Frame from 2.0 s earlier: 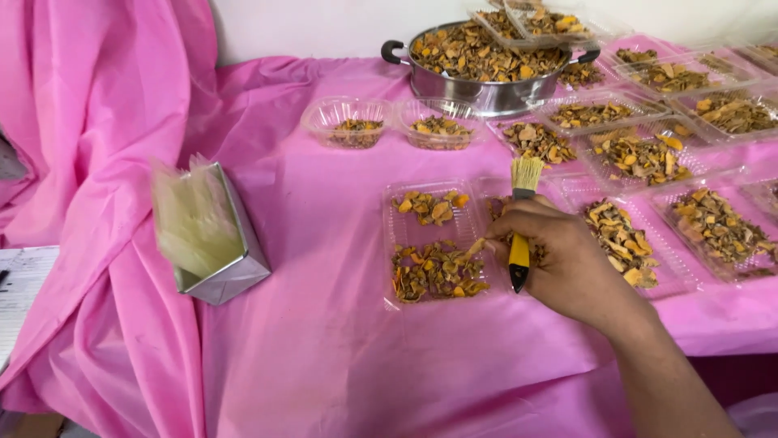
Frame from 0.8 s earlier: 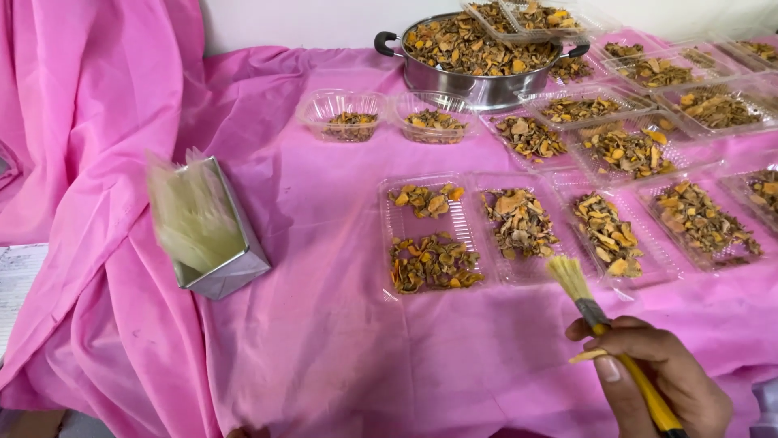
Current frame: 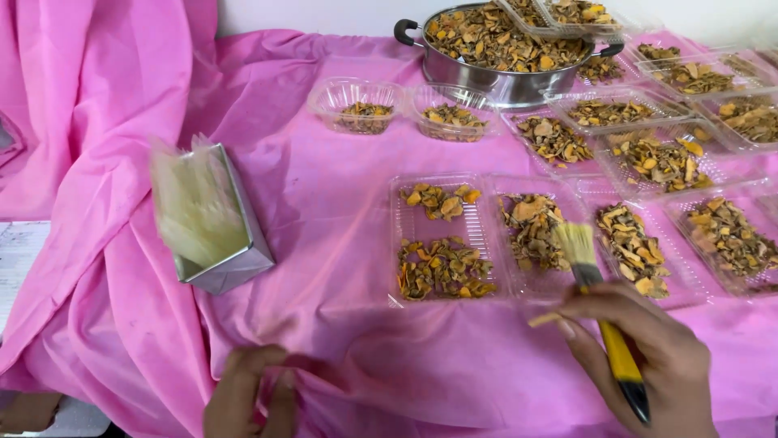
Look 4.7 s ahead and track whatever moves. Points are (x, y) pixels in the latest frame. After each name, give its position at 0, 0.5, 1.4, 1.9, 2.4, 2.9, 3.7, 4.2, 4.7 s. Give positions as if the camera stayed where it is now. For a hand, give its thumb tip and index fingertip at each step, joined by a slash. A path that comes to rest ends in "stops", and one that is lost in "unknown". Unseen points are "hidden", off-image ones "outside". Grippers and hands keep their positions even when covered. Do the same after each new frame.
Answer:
yellow-handled paintbrush: (604, 319) (534, 215) (515, 232) (557, 234) (507, 272) (566, 276) (515, 271) (524, 241) (516, 226)
large tan dried turmeric slice: (545, 320) (478, 213) (449, 188) (446, 195) (439, 193) (442, 202) (442, 200) (453, 206) (473, 210)
left hand: (289, 375)/(294, 365) (465, 227)/(466, 243) (445, 199)/(434, 211) (437, 207)/(432, 215) (434, 201)/(429, 214) (431, 206)/(431, 215) (438, 203)/(441, 212) (447, 210)/(439, 224) (461, 219)/(465, 229)
right hand: (561, 330)/(558, 311) (485, 223)/(486, 219) (525, 245)/(517, 216) (562, 260)/(556, 215) (530, 292)/(514, 250) (577, 300)/(532, 284) (526, 272)/(518, 255) (486, 240)/(492, 238) (479, 221)/(480, 226)

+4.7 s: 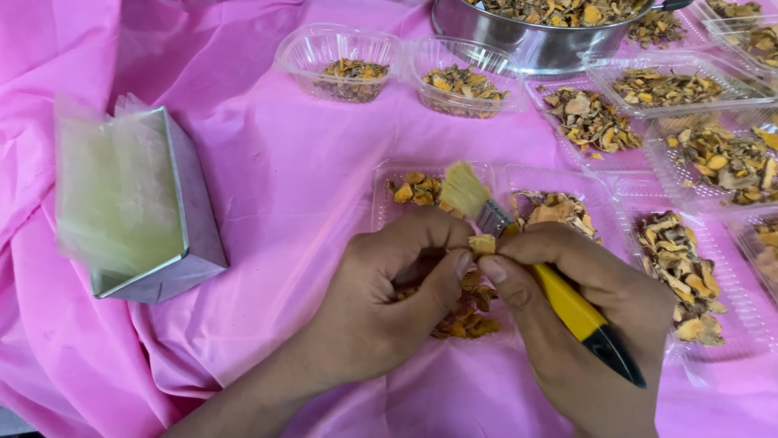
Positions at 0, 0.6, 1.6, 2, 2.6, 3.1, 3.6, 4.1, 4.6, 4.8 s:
yellow-handled paintbrush: (545, 275) (531, 347) (637, 306) (628, 301) (604, 287) (576, 291) (577, 290) (559, 290) (563, 293) (575, 288)
large tan dried turmeric slice: (483, 245) (445, 228) (451, 206) stops
small dried turmeric slice: hidden hidden hidden hidden hidden hidden hidden (500, 292) (499, 291) (503, 267)
left hand: (465, 257)/(469, 273) (437, 241)/(426, 254) (432, 284)/(456, 295) (455, 288)/(448, 296) (454, 308)/(432, 316) (442, 293)/(445, 287) (424, 277)/(409, 291) (489, 303)/(494, 304) (486, 301)/(478, 317) (481, 290)/(490, 275)
right hand: (491, 260)/(491, 266) (552, 327)/(543, 304) (641, 327)/(611, 296) (620, 312)/(598, 285) (571, 287)/(547, 283) (551, 315)/(532, 288) (544, 303)/(537, 282) (514, 300)/(510, 286) (508, 291)/(517, 286) (542, 281)/(535, 265)

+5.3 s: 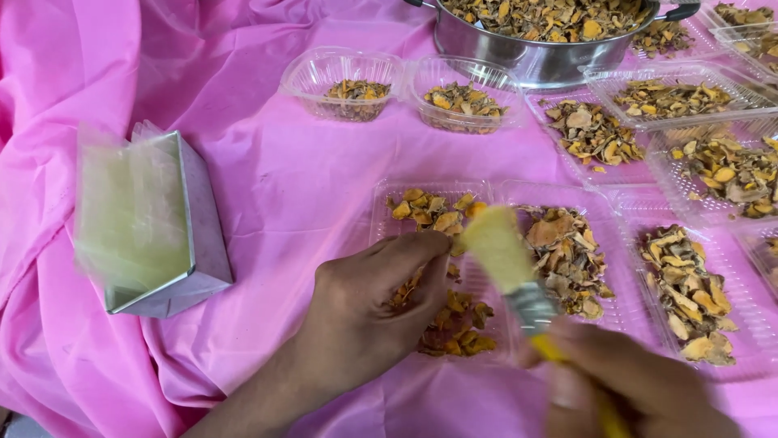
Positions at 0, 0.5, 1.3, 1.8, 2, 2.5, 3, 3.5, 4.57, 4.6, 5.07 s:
yellow-handled paintbrush: (550, 347) (578, 332) (541, 305) (594, 352) (666, 356) (580, 340) (600, 327) (590, 335) (552, 305) stops
small dried turmeric slice: (457, 246) (454, 251) (485, 322) (459, 288) (449, 274) (435, 237) hidden hidden hidden hidden hidden
small dried turmeric slice: hidden hidden hidden hidden hidden hidden hidden hidden (482, 313) (485, 316) (511, 326)
left hand: (440, 267)/(450, 260) (434, 271)/(454, 257) (467, 324)/(454, 347) (452, 301)/(430, 324) (439, 283)/(452, 281) (423, 250)/(433, 255) (429, 272)/(437, 268) (432, 283)/(436, 294) (454, 327)/(446, 334) (460, 328)/(446, 335) (498, 334)/(512, 335)
right hand: (555, 376)/(534, 336) (580, 379)/(544, 333) (502, 313)/(503, 303) (625, 359)/(589, 365) (655, 379)/(626, 375) (582, 360)/(569, 319) (598, 334)/(599, 300) (556, 319)/(555, 300) (507, 323)/(508, 292) (502, 326)/(505, 293) (550, 350)/(540, 327)

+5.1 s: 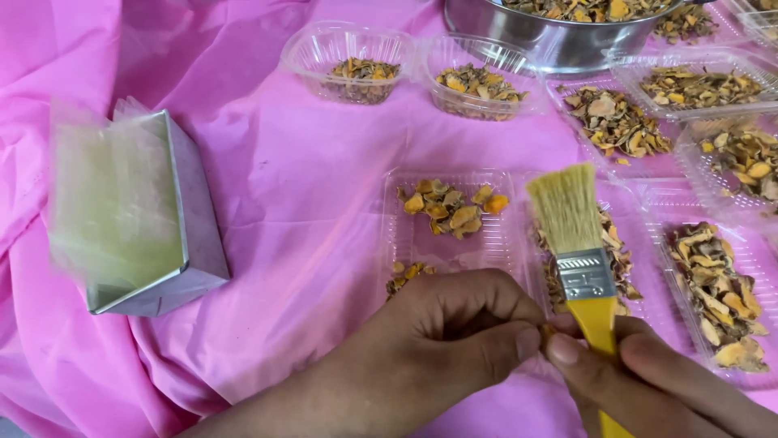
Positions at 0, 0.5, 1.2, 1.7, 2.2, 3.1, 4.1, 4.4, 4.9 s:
yellow-handled paintbrush: (592, 310) (579, 322) (566, 334) (627, 331) (594, 297) hidden (699, 313) (690, 324) (660, 325)
small dried turmeric slice: (546, 333) (498, 272) (489, 263) (483, 257) (511, 332) (456, 230) hidden hidden hidden
left hand: (539, 344)/(553, 345) (484, 274)/(470, 302) (453, 239)/(453, 260) (464, 259)/(455, 291) (498, 315)/(485, 341) (447, 254)/(449, 264) (443, 200)/(439, 210) (408, 227)/(414, 250) (458, 290)/(436, 310)

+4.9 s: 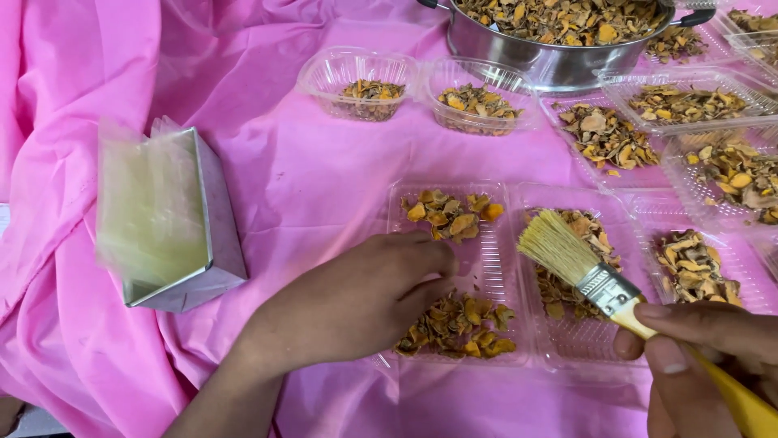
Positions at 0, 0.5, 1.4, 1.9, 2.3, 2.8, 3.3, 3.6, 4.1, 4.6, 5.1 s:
yellow-handled paintbrush: (644, 324) (638, 332) (570, 334) (629, 360) (577, 362) (587, 326) (573, 318) (560, 322) (535, 363) (635, 341) (630, 346)
thin pale dried turmeric slice: hidden hidden (533, 326) (482, 277) (466, 258) (470, 262) (517, 321) (518, 325) (466, 254) hidden hidden
left hand: (456, 288)/(436, 306) (490, 304)/(472, 320) (501, 334)/(493, 349) (468, 315)/(449, 311) (445, 275)/(427, 285) (454, 286)/(438, 296) (500, 318)/(484, 336) (506, 331)/(506, 338) (463, 272)/(454, 290) (436, 229)/(440, 234) (456, 326)/(454, 337)
right hand: (658, 341)/(631, 319) (635, 335)/(618, 310) (528, 330)/(538, 321) (646, 395)/(618, 346) (608, 356)/(549, 362) (587, 360)/(550, 335) (542, 331)/(532, 309) (525, 323)/(525, 316) (561, 388)/(544, 336) (632, 364)/(600, 319) (636, 348)/(620, 298)

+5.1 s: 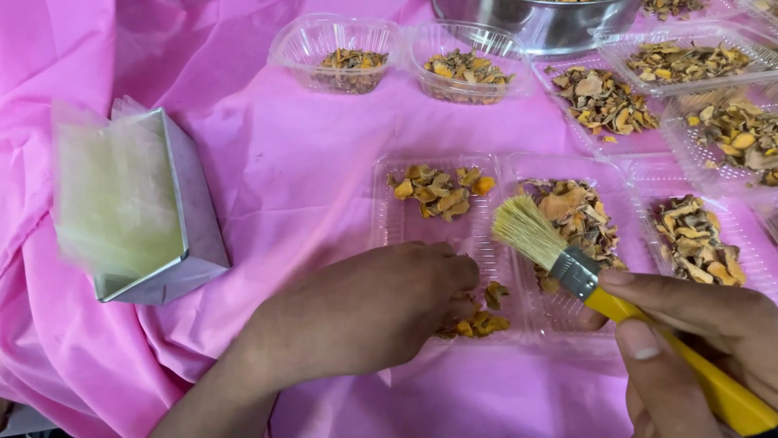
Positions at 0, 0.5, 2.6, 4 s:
yellow-handled paintbrush: (630, 319) (623, 319) (566, 341) (586, 371)
small orange dried turmeric slice: hidden hidden (463, 243) (475, 258)
left hand: (448, 306)/(447, 318) (457, 304)/(454, 316) (445, 275)/(446, 277) (462, 271)/(456, 293)
right hand: (636, 321)/(618, 270) (624, 319)/(610, 278) (580, 374)/(558, 320) (593, 417)/(553, 348)

